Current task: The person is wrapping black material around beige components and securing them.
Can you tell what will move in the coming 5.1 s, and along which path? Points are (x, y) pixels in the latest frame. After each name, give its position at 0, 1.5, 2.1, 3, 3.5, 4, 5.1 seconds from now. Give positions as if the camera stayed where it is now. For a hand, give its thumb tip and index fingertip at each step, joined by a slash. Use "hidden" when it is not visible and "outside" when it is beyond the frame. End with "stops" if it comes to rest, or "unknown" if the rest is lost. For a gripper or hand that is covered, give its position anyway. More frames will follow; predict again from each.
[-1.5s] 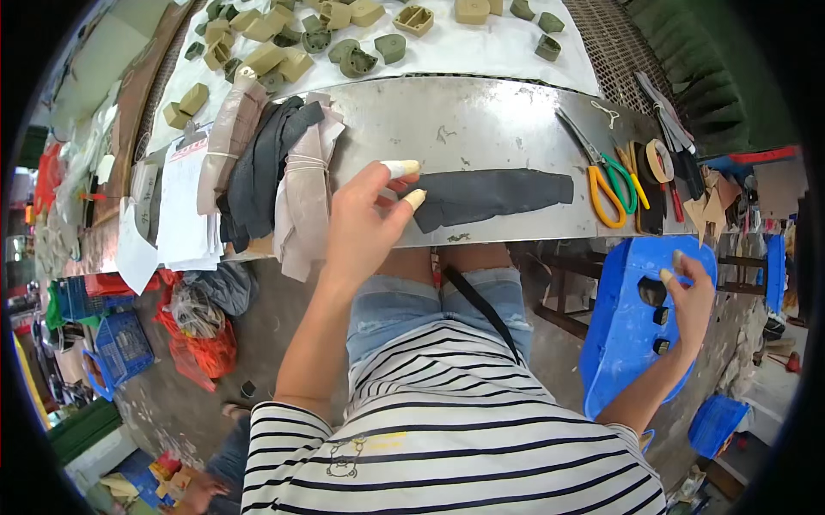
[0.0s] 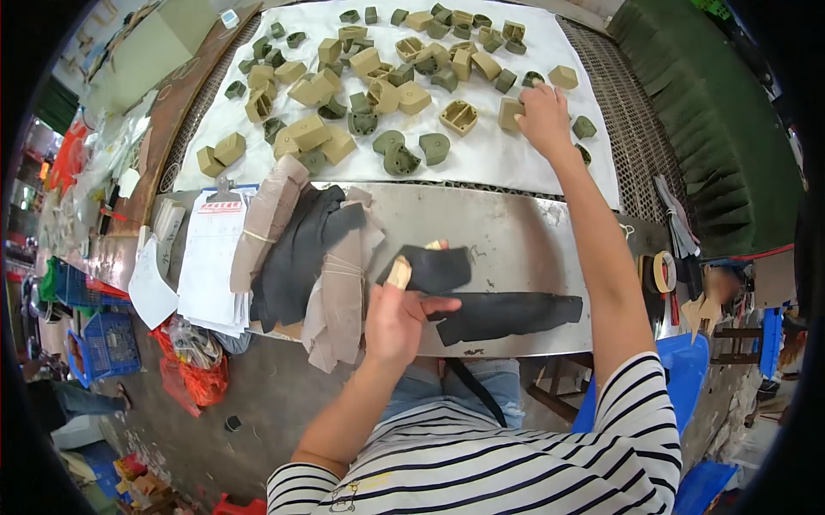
beige plastic heel block: (512, 116) (515, 376) (531, 337) (527, 339) (612, 347) (523, 335) (542, 263)
black fabric strip: (434, 267) (464, 325) (480, 303) (490, 294) (462, 285) (421, 261) (453, 248)
left hand: (400, 262)/(434, 244) (459, 343)/(511, 292) (446, 337)/(460, 307) (476, 304)/(523, 278) (473, 289)/(495, 258) (440, 277)/(452, 251) (407, 237)/(433, 230)
right hand: (524, 117)/(523, 97) (525, 371)/(545, 362) (537, 347)/(558, 333) (530, 349)/(558, 329) (614, 375)/(656, 294) (536, 351)/(544, 297) (501, 277)/(491, 269)

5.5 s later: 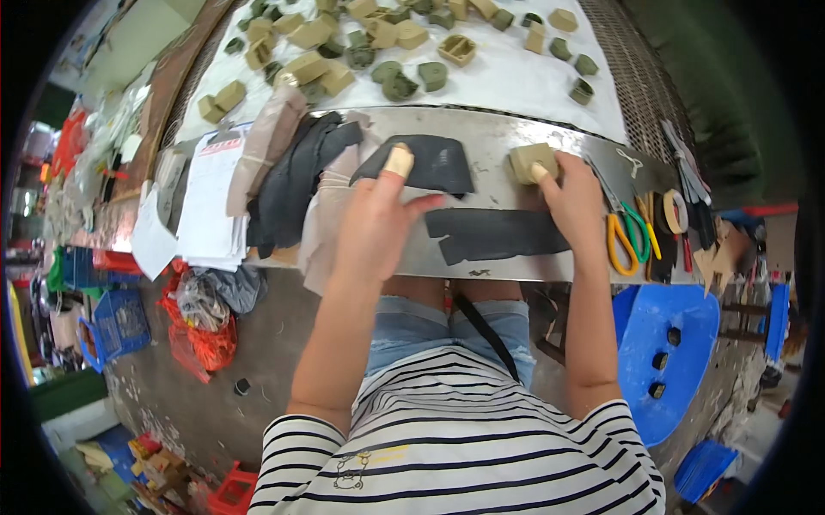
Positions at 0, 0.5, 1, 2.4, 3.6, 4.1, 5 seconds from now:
beige plastic heel block: (531, 164) (566, 242) (513, 250) (554, 207) (485, 190) (511, 180) (498, 200)
black fabric strip: (423, 162) (452, 187) (449, 195) (516, 164) (451, 225) (512, 149) (512, 192)
left hand: (395, 157)/(424, 153) (430, 177)/(464, 167) (450, 204)/(497, 186) (517, 240)/(506, 179) (511, 239)/(436, 137) (489, 216)/(469, 122) (483, 234)/(498, 158)
right hand: (546, 173)/(560, 153) (561, 271)/(600, 204) (529, 263)/(548, 244) (537, 238)/(571, 184) (539, 228)/(538, 206) (532, 230)/(538, 198) (516, 212)/(532, 181)

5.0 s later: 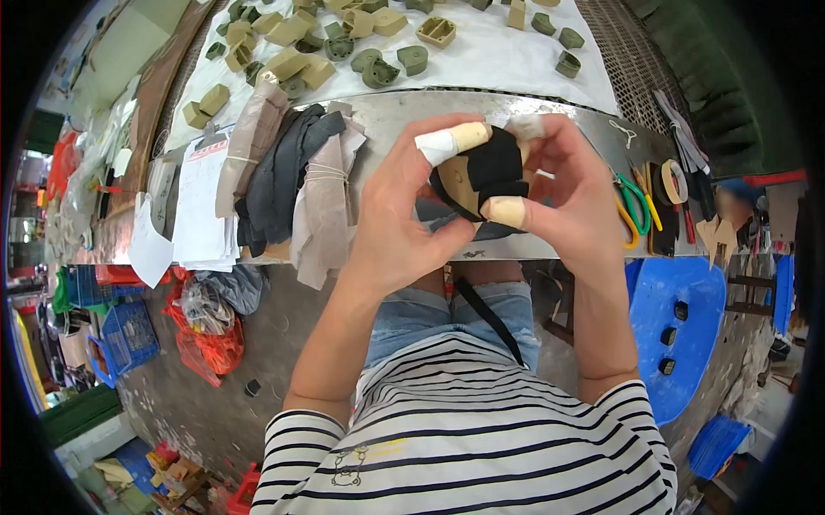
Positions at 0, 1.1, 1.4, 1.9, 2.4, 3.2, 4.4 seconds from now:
beige plastic heel block: (480, 174) (470, 175) (465, 174) (456, 184) (458, 198) (472, 171) (476, 232)
black fabric strip: (494, 165) (437, 194) (428, 191) (476, 227) (487, 232) (427, 179) (439, 229)
left hand: (469, 212)/(476, 131) (438, 203)/(443, 122) (437, 201)/(434, 123) (426, 221)/(418, 128) (424, 230)/(426, 134) (449, 216)/(424, 120) (436, 162)/(481, 188)
right hand: (499, 184)/(514, 151) (502, 172)/(487, 135) (483, 189)/(480, 134) (496, 179)/(477, 142) (506, 172)/(472, 152) (465, 195)/(485, 128) (500, 194)/(481, 178)

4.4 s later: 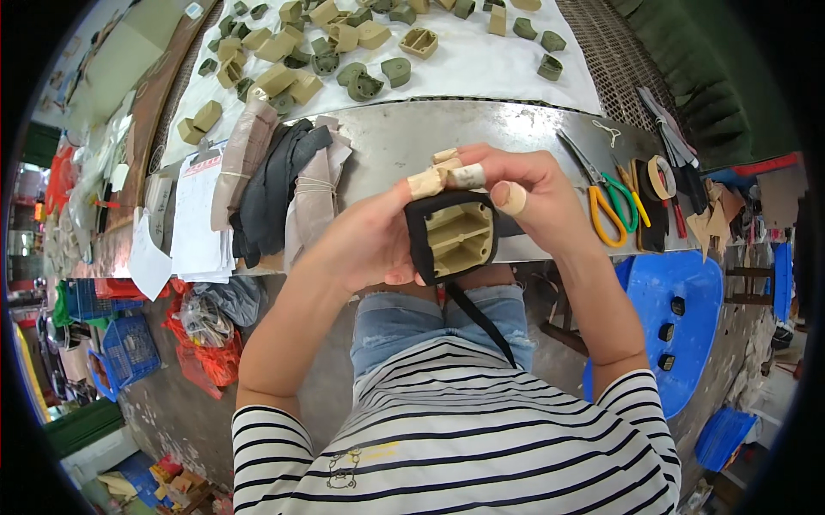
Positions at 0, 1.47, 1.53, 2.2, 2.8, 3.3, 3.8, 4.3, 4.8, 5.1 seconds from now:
beige plastic heel block: (456, 237) (446, 189) (439, 189) (448, 146) (472, 159) (509, 159) (526, 256) (475, 226) (458, 202) (455, 192)
black fabric strip: (421, 236) (431, 177) (426, 175) (481, 158) (440, 167) (502, 193) (491, 245) (438, 234) (430, 223) (429, 218)
left hand: (417, 171)/(462, 195) (401, 180)/(436, 158) (403, 187)/(433, 156) (457, 174)/(417, 98) (460, 180)/(441, 122) (459, 213)/(412, 141) (471, 291)/(491, 202) (461, 264)/(458, 180) (470, 244)/(430, 167) (471, 236)/(416, 167)
right hand: (476, 199)/(458, 184) (433, 210)/(440, 144) (430, 208)/(434, 148) (459, 194)/(476, 125) (505, 167)/(489, 132) (479, 165)/(473, 149) (516, 204)/(480, 214) (498, 185)/(474, 169) (503, 166)/(464, 160) (500, 173)/(468, 156)

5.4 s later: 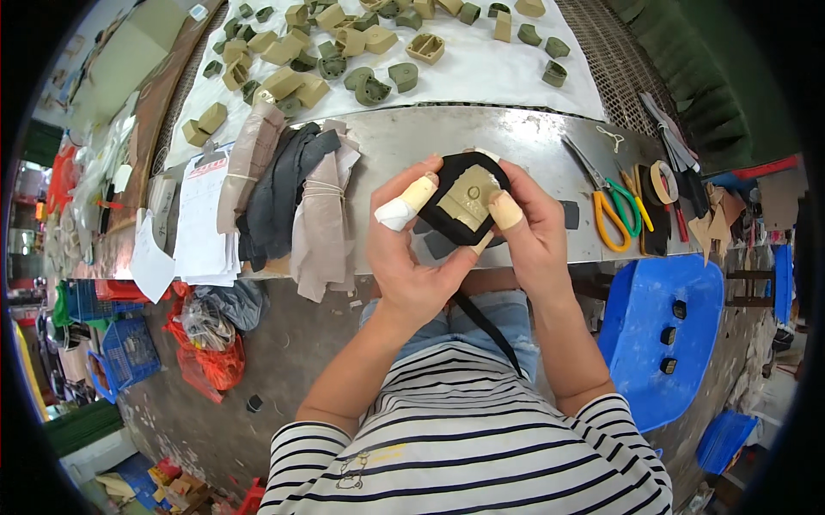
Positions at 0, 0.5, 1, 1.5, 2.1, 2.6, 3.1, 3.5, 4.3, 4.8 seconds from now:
beige plastic heel block: (469, 198) (520, 238) (619, 283) (676, 313) stops
black fabric strip: (442, 223) (508, 229) (616, 279) (676, 313) stops
beige plastic heel block: (503, 27) (503, 27) (503, 27) (503, 27) (503, 27) (526, 45) (598, 137) (542, 196) (474, 238) (475, 234)
black fabric strip: (437, 245) (437, 245) (437, 245) (466, 218) (410, 107) (366, 125) (402, 169) (437, 193) (395, 185) (368, 182)
left hand: (476, 236)/(425, 176) (508, 250)/(503, 205) (502, 310)/(506, 286) (447, 270)/(445, 246) (418, 172)/(412, 147) (422, 157)/(411, 133) (385, 145)/(424, 133) (416, 178)/(454, 160) (404, 199)/(448, 168) (415, 203)/(461, 168)
right hand: (495, 192)/(480, 159) (530, 265)/(532, 209) (633, 267)/(641, 248) (515, 208)/(516, 187) (522, 31)/(519, 14) (540, 54)/(540, 32) (613, 154)/(597, 126) (568, 210)/(540, 164) (483, 268)/(515, 240) (485, 263)/(517, 229)

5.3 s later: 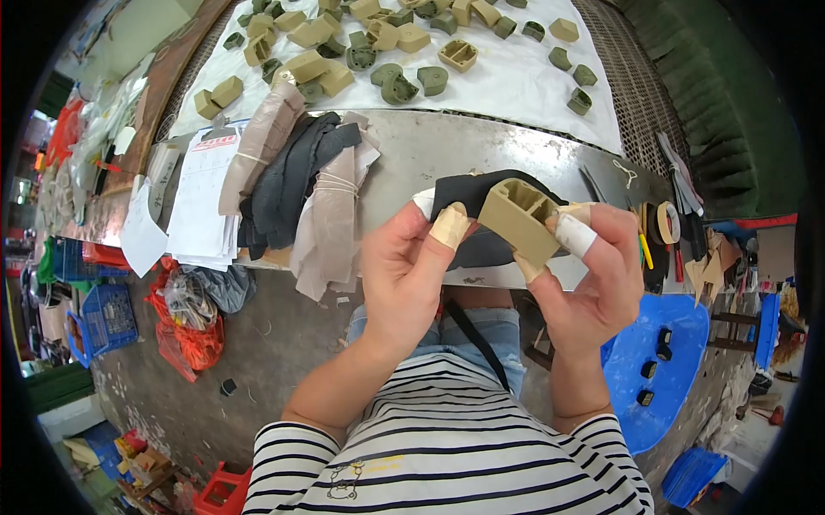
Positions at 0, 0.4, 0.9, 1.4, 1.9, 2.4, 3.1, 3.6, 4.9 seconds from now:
beige plastic heel block: (521, 221) (525, 216) (535, 227) (446, 205) (473, 213) (499, 200) (483, 197) (482, 209) (472, 214)
black fabric strip: (473, 192) (485, 193) (503, 211) (504, 211) (441, 244) (482, 178) (502, 183) (504, 208) (470, 243)
left hand: (446, 224)/(466, 201) (481, 235)/(476, 186) (508, 242)/(485, 168) (407, 228)/(452, 159) (493, 266)/(432, 155) (497, 220)/(461, 133) (471, 237)/(485, 157) (478, 245)/(486, 171) (404, 197)/(482, 193)
right hand: (529, 253)/(562, 223) (528, 250)/(566, 217) (525, 249)/(564, 208) (552, 229)/(498, 201) (530, 247)/(534, 222) (529, 238)/(533, 194) (524, 234)/(539, 223) (511, 202)/(514, 192) (498, 256)/(533, 182)

